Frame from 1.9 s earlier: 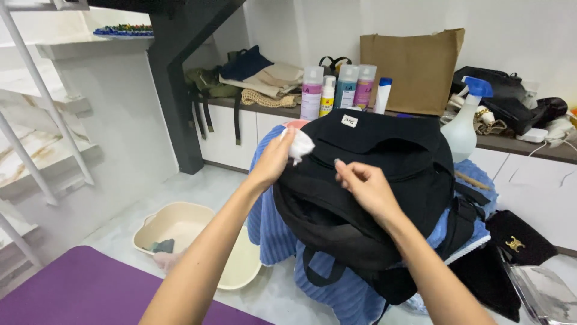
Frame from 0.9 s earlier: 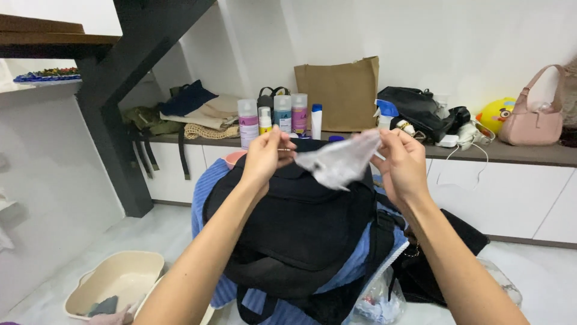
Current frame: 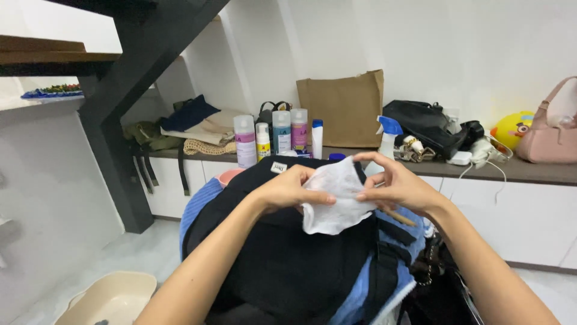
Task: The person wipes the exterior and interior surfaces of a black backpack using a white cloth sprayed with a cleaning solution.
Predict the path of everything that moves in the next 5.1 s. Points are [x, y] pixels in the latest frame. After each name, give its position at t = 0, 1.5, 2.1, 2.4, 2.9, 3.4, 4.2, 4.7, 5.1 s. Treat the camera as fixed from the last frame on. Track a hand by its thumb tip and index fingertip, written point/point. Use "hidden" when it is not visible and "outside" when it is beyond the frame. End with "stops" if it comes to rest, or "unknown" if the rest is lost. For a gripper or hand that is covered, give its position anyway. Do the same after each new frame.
white cloth: [335, 197] [306, 173] [304, 176] [279, 177] [274, 177] [275, 178] [222, 243] [166, 230] [147, 246]
translucent spray bottle with blue trigger: [387, 149] [384, 225] [410, 211] [411, 179] [391, 176] [388, 172] stops
left hand: [332, 203]/[328, 195] [284, 148]/[307, 146] [294, 152]/[301, 154] [271, 154]/[273, 157] [242, 150]/[271, 152] [261, 151]/[274, 154] [210, 255]/[210, 201] [154, 230]/[155, 216] [147, 237]/[137, 207]
right hand: [359, 201]/[353, 161] [316, 181]/[337, 200] [356, 145]/[361, 146] [387, 124]/[392, 136] [377, 130]/[388, 135] [356, 154]/[372, 142] [216, 212]/[220, 192] [199, 237]/[199, 217] [211, 279]/[219, 272]

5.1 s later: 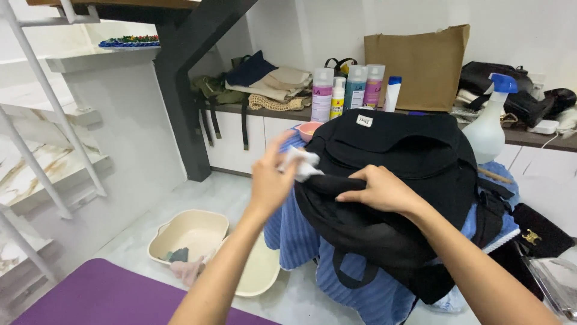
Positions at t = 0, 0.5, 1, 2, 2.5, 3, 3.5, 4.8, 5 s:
white cloth: [302, 164] [318, 170] [317, 170] [321, 162] [332, 161] [343, 173] [302, 158] [337, 192] [342, 177]
left hand: [301, 157]/[295, 130] [316, 180]/[322, 172] [317, 173]/[322, 162] [324, 164]/[326, 158] [331, 158]/[333, 158] [339, 176]/[347, 168] [310, 160]/[310, 152] [342, 200]/[348, 188] [345, 185]/[347, 177]
right hand: [344, 200]/[346, 197] [343, 193]/[343, 193] [345, 192]/[342, 186] [349, 198]/[346, 190] [347, 199]/[344, 193] [355, 200]/[350, 195] [345, 213]/[347, 195] [353, 207]/[347, 194] [352, 206]/[347, 192]

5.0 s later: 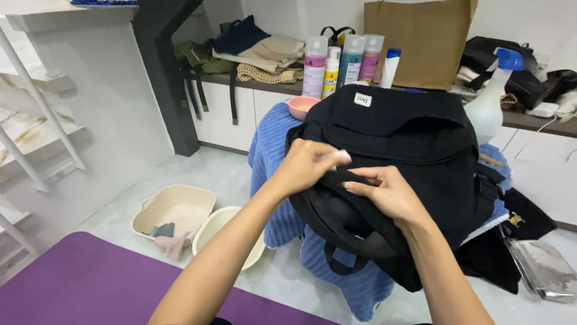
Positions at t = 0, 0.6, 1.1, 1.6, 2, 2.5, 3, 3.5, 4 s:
white cloth: [341, 158] [296, 158] [313, 174] [315, 129] [315, 144] [305, 112] [321, 142] [308, 157] [331, 134]
black backpack: [383, 176] [383, 178] [388, 176] [384, 175] [386, 176] [393, 177] [399, 171] [398, 175] [386, 183]
left hand: [344, 167]/[346, 158] [297, 161]/[303, 154] [317, 175]/[312, 173] [317, 127]/[314, 126] [310, 144]/[309, 145] [301, 113]/[299, 110] [318, 142]/[321, 139] [312, 163]/[316, 160] [332, 127]/[327, 122]
right hand: [350, 189]/[346, 174] [348, 191]/[343, 175] [327, 214]/[319, 190] [327, 214]/[316, 195] [326, 212]/[318, 193] [329, 210]/[322, 180] [334, 207]/[326, 178] [328, 196]/[334, 182] [338, 126]/[335, 115]

